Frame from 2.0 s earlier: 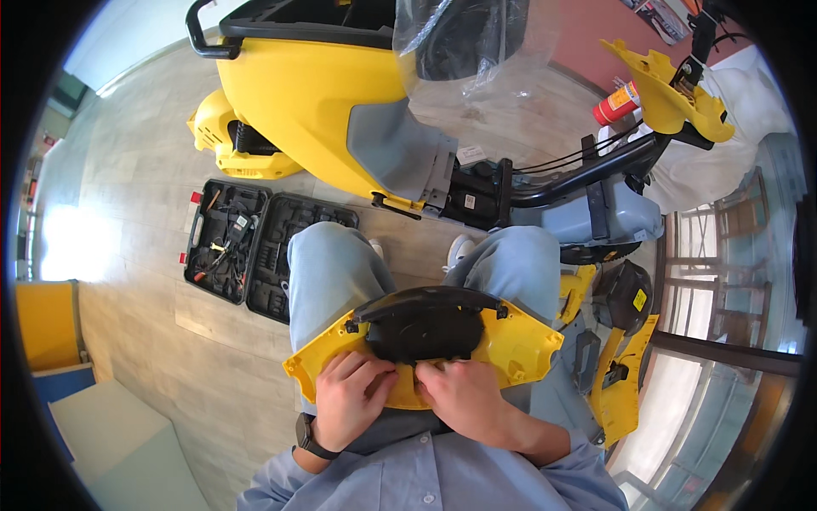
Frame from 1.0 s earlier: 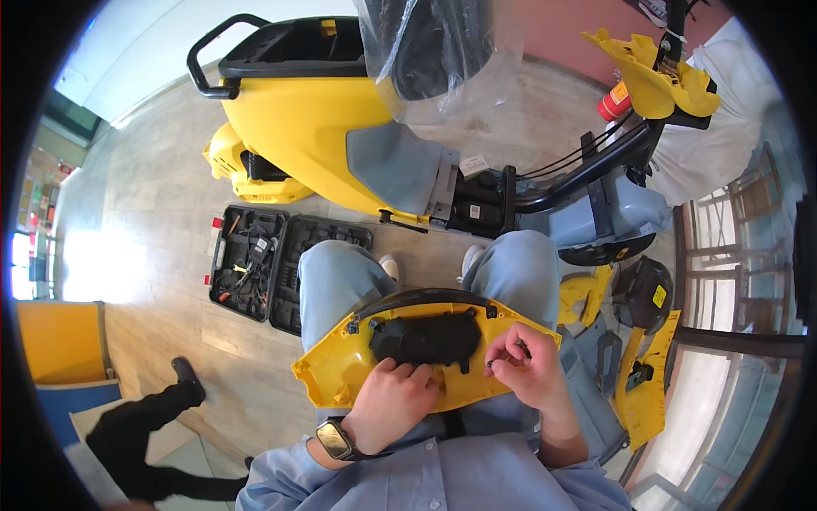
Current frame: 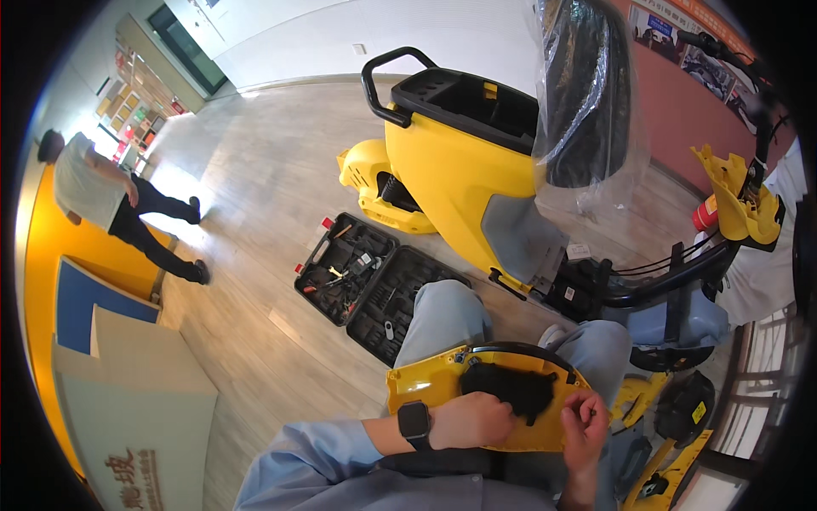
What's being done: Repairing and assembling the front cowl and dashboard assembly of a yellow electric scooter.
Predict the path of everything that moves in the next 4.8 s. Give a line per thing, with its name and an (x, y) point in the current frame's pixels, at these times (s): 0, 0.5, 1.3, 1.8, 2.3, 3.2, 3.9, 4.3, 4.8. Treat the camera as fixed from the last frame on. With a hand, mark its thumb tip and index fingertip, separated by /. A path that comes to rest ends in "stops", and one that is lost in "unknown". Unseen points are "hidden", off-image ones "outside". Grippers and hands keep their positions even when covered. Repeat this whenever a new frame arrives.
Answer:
left hand: (493, 430)/(494, 423) (513, 425)/(525, 418) (521, 415)/(538, 404) (527, 416)/(540, 403) (528, 415)/(542, 402) (530, 417)/(536, 407) stops
right hand: (562, 413)/(580, 417) (564, 407)/(576, 421) (567, 397)/(578, 419) (563, 390)/(571, 413) (563, 390)/(571, 412) (597, 409)/(592, 416) (569, 410)/(571, 403) (566, 407)/(569, 401) (566, 407)/(568, 396)

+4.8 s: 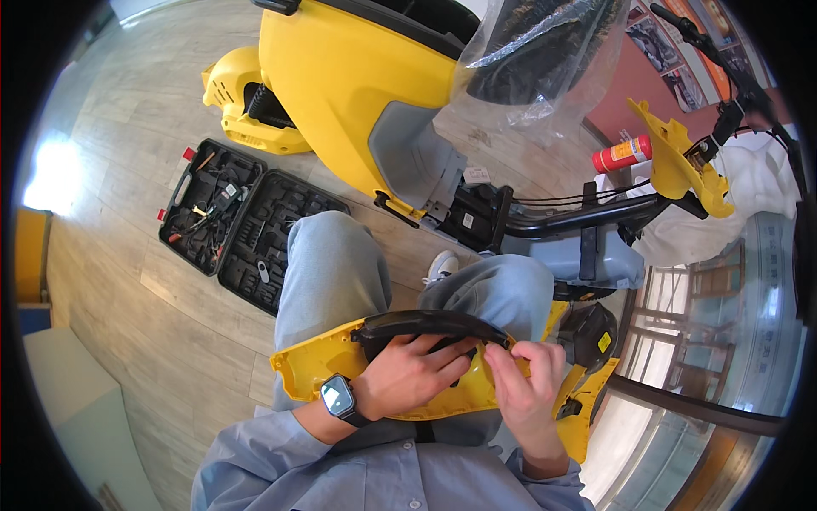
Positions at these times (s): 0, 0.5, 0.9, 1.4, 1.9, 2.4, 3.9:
left hand: (443, 372)/(460, 364) (448, 371)/(462, 363) (446, 371)/(460, 358) (446, 372)/(462, 359) (446, 371)/(462, 356) (447, 371)/(458, 359) (431, 364)/(434, 353)
right hand: (491, 359)/(494, 348) (473, 347)/(501, 353) (475, 349)/(500, 358) (474, 350)/(487, 344) (469, 349)/(487, 342) (473, 347)/(487, 342) (467, 350)/(472, 345)

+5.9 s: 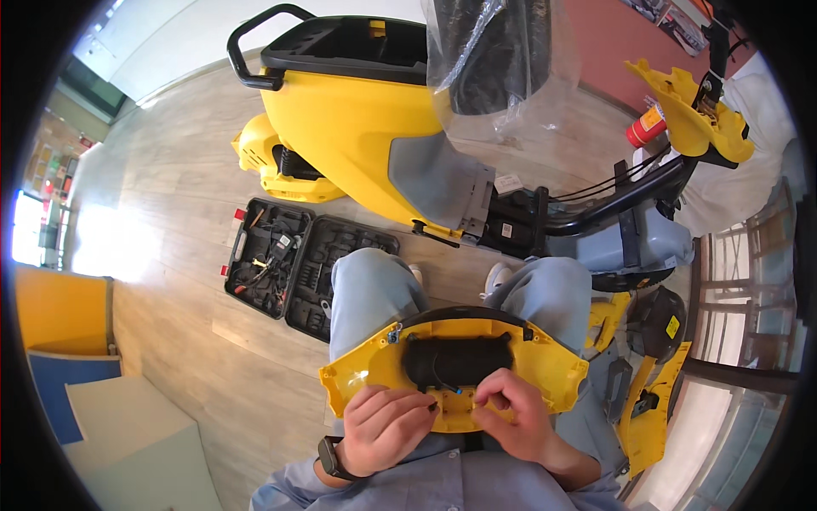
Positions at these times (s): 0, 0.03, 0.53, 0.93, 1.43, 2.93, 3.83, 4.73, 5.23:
left hand: (438, 414)/(428, 412) (435, 414)/(428, 411) (429, 408)/(445, 394) (449, 412)/(428, 383) (465, 411)/(430, 379) (464, 409)/(429, 375) (462, 407)/(428, 375) (460, 406)/(427, 380) (462, 405)/(428, 381)
right hand: (486, 400)/(489, 396) (473, 407)/(478, 397) (431, 399)/(440, 384) (435, 358)/(435, 350) (434, 346)/(432, 339) (433, 348)/(429, 335) (430, 343)/(435, 339) (468, 361)/(456, 348) (433, 350)/(432, 338)

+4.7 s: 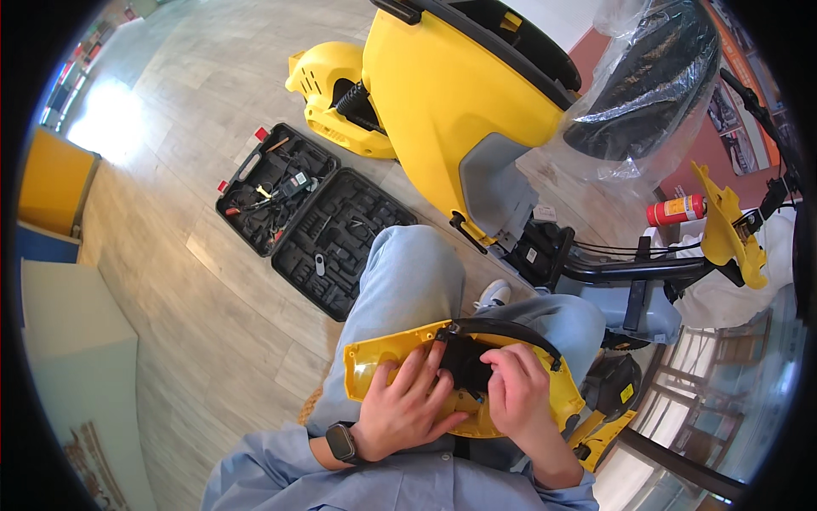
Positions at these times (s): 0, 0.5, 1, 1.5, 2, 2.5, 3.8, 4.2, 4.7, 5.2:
right hand: (491, 370)/(485, 355) (466, 352)/(472, 340) (462, 348)/(465, 338) (465, 347)/(460, 335) (460, 345)/(469, 338) (465, 340)/(472, 336) (478, 340)/(482, 337) (465, 340)/(479, 337) (472, 332)/(472, 330) (462, 340)/(474, 333)

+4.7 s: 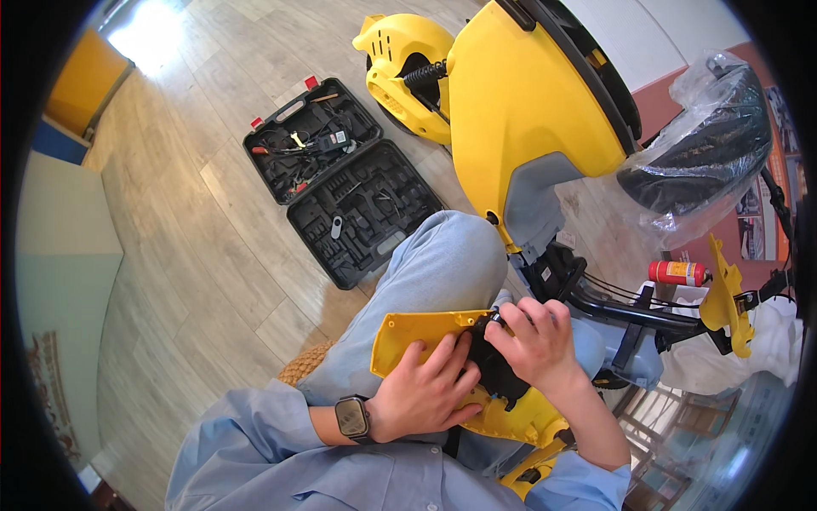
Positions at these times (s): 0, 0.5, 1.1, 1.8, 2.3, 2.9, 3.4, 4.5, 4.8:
yellow front cowl with black headlight housing: (475, 372) (477, 368) (476, 367) (489, 376) (486, 377) (489, 378) (484, 400) (440, 433) (460, 441)
right hand: (496, 330)/(497, 328) (483, 336)/(498, 331) (486, 349)/(499, 340) (518, 370)/(525, 359) (467, 334)/(487, 329) (539, 343)/(553, 351) (540, 398)/(552, 389) (513, 415)/(534, 410) (513, 419)/(534, 412)

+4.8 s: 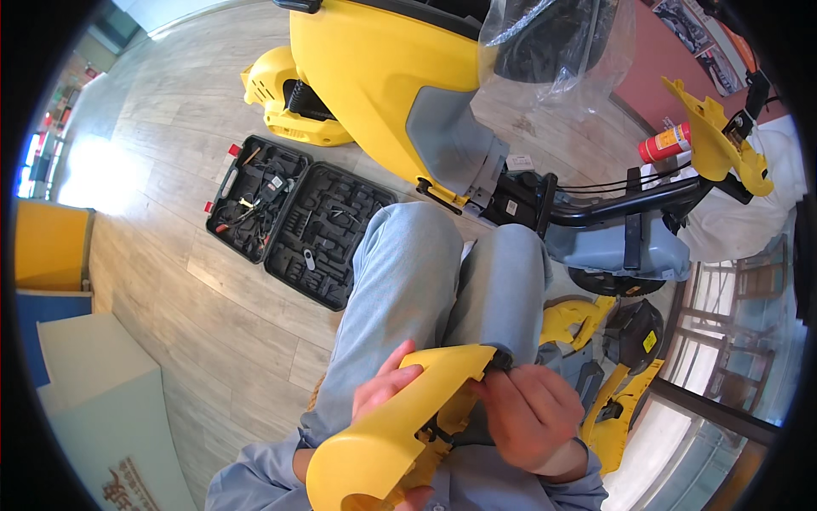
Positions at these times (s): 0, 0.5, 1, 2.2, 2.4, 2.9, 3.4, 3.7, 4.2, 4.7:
yellow front cowl with black headlight housing: (398, 424) (402, 427) (401, 427) (369, 391) (367, 375) (393, 348) (398, 342) stops
left hand: (420, 468)/(383, 389) (447, 488)/(389, 383) (453, 490)/(398, 391) (388, 454)/(385, 360) (373, 435)/(385, 358) (384, 404)/(402, 335) (393, 399)/(408, 327) (394, 398)/(408, 329) unknown
right hand: (477, 385)/(491, 371) (483, 388)/(480, 375) (462, 374)/(482, 370) (436, 358)/(448, 350) (432, 342)/(434, 329) (438, 326)/(447, 319) (442, 314)/(444, 303) (438, 326)/(450, 311) (455, 320)/(455, 311) (459, 322)/(449, 305)

